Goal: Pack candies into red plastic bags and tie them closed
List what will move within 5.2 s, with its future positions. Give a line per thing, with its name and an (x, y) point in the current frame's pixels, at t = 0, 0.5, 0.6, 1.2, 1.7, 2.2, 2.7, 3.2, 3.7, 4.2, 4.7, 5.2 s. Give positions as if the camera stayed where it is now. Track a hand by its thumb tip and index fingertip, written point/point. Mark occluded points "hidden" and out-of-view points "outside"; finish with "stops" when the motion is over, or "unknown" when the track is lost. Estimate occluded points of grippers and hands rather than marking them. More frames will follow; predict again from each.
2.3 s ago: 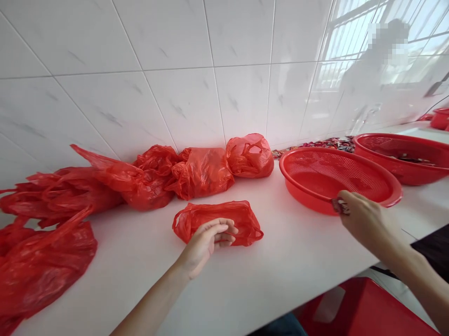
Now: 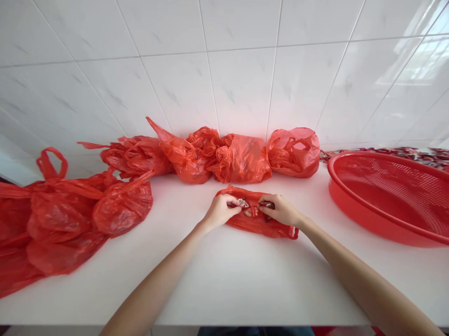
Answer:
red plastic bag: (255, 217) (255, 217) (255, 217) (255, 217) (255, 217) (255, 217) (255, 217) (252, 206) (257, 201) (255, 191) (269, 179) (273, 207)
left hand: (243, 208)/(244, 206) (240, 205)/(242, 198) (240, 205)/(243, 198) (236, 197)/(236, 191) (254, 206)/(252, 199) (254, 208)/(254, 207) (255, 208)/(255, 212) (231, 198)/(233, 190) (223, 188)/(226, 182) (210, 159)/(218, 152) (207, 108)/(210, 101) (294, 92)/(277, 86)
right hand: (261, 207)/(261, 211) (268, 221)/(257, 216) (273, 220)/(260, 217) (259, 214)/(250, 201) (256, 202)/(261, 206) (255, 207)/(261, 212) (253, 208)/(259, 214) (261, 202)/(255, 194) (286, 207)/(271, 197) (291, 163)/(285, 157) (300, 98)/(306, 94) (279, 89)/(263, 74)

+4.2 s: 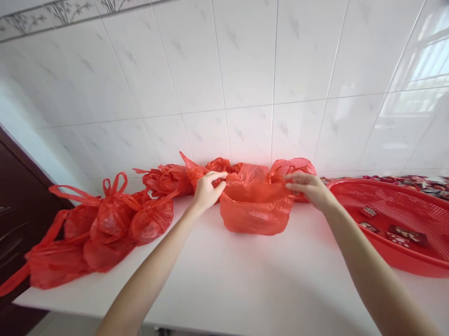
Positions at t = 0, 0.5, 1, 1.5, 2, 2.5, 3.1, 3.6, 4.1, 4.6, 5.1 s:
red plastic bag: (255, 207) (261, 195) (260, 210) (258, 198) (266, 202) (272, 196) (273, 195) (268, 211) (273, 218) (275, 222) (278, 219)
left hand: (224, 182)/(230, 177) (224, 151)/(226, 146) (270, 145)/(264, 140) (257, 147)/(260, 142) (231, 152)/(231, 148) (245, 183)/(239, 168) (243, 169)/(237, 181) (251, 174)/(257, 167) (274, 182)/(274, 183) (271, 184)/(268, 186) (276, 183)/(270, 198)
right hand: (284, 186)/(282, 182) (280, 145)/(284, 142) (262, 144)/(254, 137) (266, 154)/(264, 135) (292, 164)/(289, 168) (289, 167)/(289, 170) (282, 171)/(277, 176) (273, 174)/(273, 181) (266, 205)/(269, 205) (276, 200)/(283, 201) (282, 194)/(274, 190)

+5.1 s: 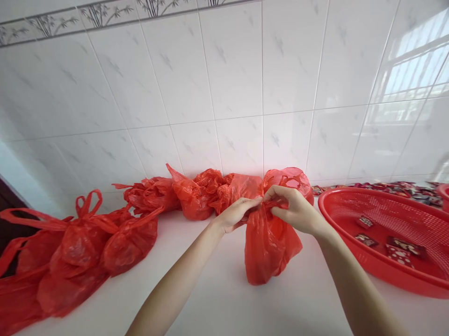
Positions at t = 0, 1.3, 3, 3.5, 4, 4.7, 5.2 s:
red plastic bag: (270, 243) (250, 227) hidden hidden (107, 245) stops
left hand: (267, 198)/(261, 214) (229, 206)/(228, 201) unknown
right hand: (275, 209)/(266, 206) (298, 199)/(303, 205) (287, 189)/(288, 191) (276, 204)/(276, 207) (276, 269)/(273, 273) (279, 249)/(271, 245) (283, 229)/(280, 223)

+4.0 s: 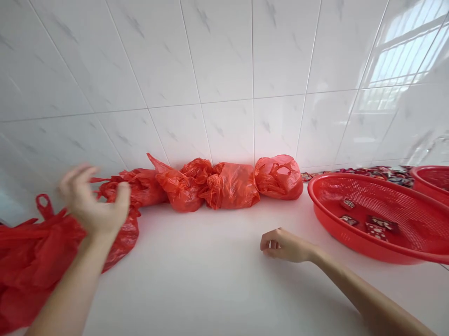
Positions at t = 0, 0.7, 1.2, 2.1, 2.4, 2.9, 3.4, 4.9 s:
red plastic bag: hidden (271, 173) (265, 174) (251, 214) (249, 218) (267, 228) (309, 238) (260, 225)
left hand: (137, 179)/(126, 171) (267, 175)/(272, 177) (258, 163)/(258, 171) (209, 183)/(209, 186) (228, 205)/(227, 200) (264, 222)/(262, 210) (289, 238)/(286, 237) (244, 253)/(241, 212)
right hand: (267, 254)/(265, 258) (270, 235)/(262, 232) (274, 217)/(271, 210) (285, 209)/(291, 221) (278, 211)/(275, 222) (277, 234)/(268, 227) (267, 240)/(264, 250) (272, 227)/(265, 221)

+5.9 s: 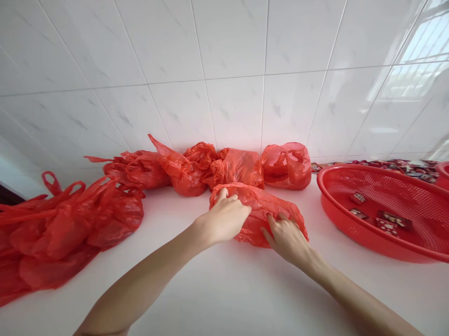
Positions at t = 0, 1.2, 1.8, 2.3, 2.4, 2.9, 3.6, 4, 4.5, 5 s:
red plastic bag: (260, 215) (265, 226) (262, 225) (263, 231) (263, 230) (261, 229) (261, 229) (261, 229) (258, 231) (257, 230)
left hand: (233, 217)/(240, 226) (240, 232)/(244, 230) (236, 229)/(240, 228) (233, 245)/(243, 227) (238, 243)/(244, 230) (233, 245)/(242, 224) (231, 243)/(243, 220) (235, 245)/(242, 230) (236, 246)/(239, 223) (232, 247)/(239, 222)
right hand: (267, 226)/(268, 221) (279, 231)/(276, 230) (277, 229)/(273, 227) (278, 242)/(276, 227) (279, 239)/(274, 227) (280, 243)/(280, 237) (277, 243)/(272, 230) (278, 237)/(266, 230) (273, 243)/(268, 226) (273, 242)/(266, 223)

